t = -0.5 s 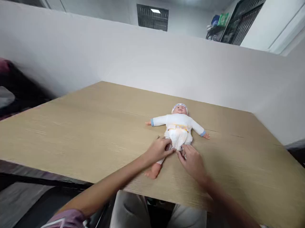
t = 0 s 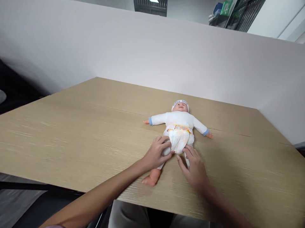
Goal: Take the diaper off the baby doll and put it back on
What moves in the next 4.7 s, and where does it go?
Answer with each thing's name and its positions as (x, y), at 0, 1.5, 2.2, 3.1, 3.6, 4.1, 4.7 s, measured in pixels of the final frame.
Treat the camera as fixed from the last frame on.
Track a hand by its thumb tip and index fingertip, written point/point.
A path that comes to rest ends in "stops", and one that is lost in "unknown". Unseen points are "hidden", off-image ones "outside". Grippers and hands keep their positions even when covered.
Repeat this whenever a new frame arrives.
left hand: (174, 152)/(171, 152) (173, 143)/(169, 147) (177, 129)/(170, 130) (167, 124)/(165, 131) (169, 126)/(167, 132) (167, 124)/(166, 131) (172, 127)/(169, 133)
right hand: (179, 156)/(179, 152) (184, 149)/(186, 151) (186, 129)/(191, 135) (190, 128)/(192, 134) (191, 128)/(193, 133) (186, 131)/(182, 131) (176, 135)/(172, 130)

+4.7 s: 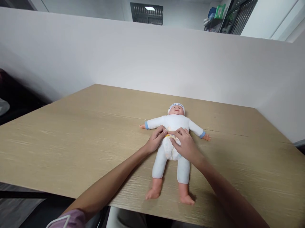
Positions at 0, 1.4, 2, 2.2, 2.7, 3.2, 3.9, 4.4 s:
baby doll in white outfit: (174, 135) (174, 135) (174, 135) (174, 135) (174, 141) outside outside outside
white diaper with orange print: (172, 146) (175, 144) (174, 145) (173, 144) (174, 150) outside outside outside
left hand: (167, 130)/(164, 136) (163, 146)/(170, 134) (164, 145)/(170, 133) (159, 137)/(162, 124) (161, 133)/(156, 130) outside outside outside
right hand: (172, 138)/(168, 134) (191, 148)/(188, 135) (183, 151)/(180, 136) (200, 138)/(199, 127) (190, 135)/(189, 134) outside outside outside

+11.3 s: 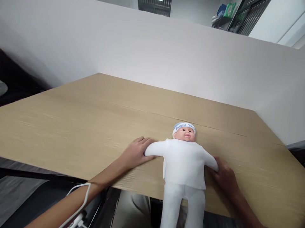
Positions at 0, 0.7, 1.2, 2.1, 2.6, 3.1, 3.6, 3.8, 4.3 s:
baby doll in white outfit: (184, 175) (183, 136) (183, 130) stops
left hand: (157, 155)/(156, 144) (163, 124)/(159, 118) (161, 118)/(160, 113) unknown
right hand: (211, 165)/(209, 159) (201, 133)/(202, 128) (201, 127)/(203, 125) unknown

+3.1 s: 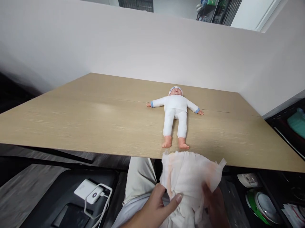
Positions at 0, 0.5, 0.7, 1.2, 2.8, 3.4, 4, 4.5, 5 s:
baby doll in white outfit: (175, 110) (175, 110) (175, 110) (175, 110) (170, 93) (171, 93) (173, 104) stops
white diaper with orange print: (187, 189) (174, 181) (172, 178) (171, 175) hidden (172, 126) stops
left hand: (178, 198)/(176, 189) (171, 170)/(166, 179) (171, 172)/(168, 180) (159, 153)/(163, 153) (186, 103)/(189, 96) (185, 108)/(188, 101) (157, 134)/(164, 125) (157, 132)/(167, 129) (166, 139)/(167, 129)
right hand: (198, 190)/(191, 175) (203, 157)/(210, 147) (181, 162)/(180, 149) (168, 167)/(166, 151) unknown

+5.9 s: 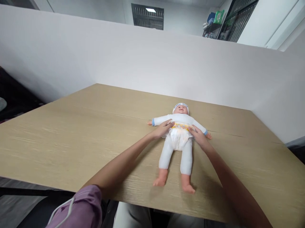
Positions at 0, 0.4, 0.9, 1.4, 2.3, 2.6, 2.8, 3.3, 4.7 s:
white diaper with orange print: (179, 136) (179, 143) (179, 146) (179, 146) (179, 143) (178, 143) (175, 144) (175, 145) (178, 143)
left hand: (177, 122)/(177, 125) (173, 124)/(171, 125) (195, 141)/(192, 134) (194, 144)/(191, 134) (169, 133)/(170, 129) (159, 139)/(156, 137) (158, 139)/(153, 141) (159, 137)/(152, 140) (171, 154)/(170, 156)
right hand: (188, 126)/(187, 131) (196, 133)/(197, 134) (197, 142)/(202, 146) (197, 137)/(200, 143) (191, 147)/(187, 135) (190, 144)/(187, 136) (178, 138)/(180, 138) (170, 135)/(176, 135) (177, 155)/(181, 158)

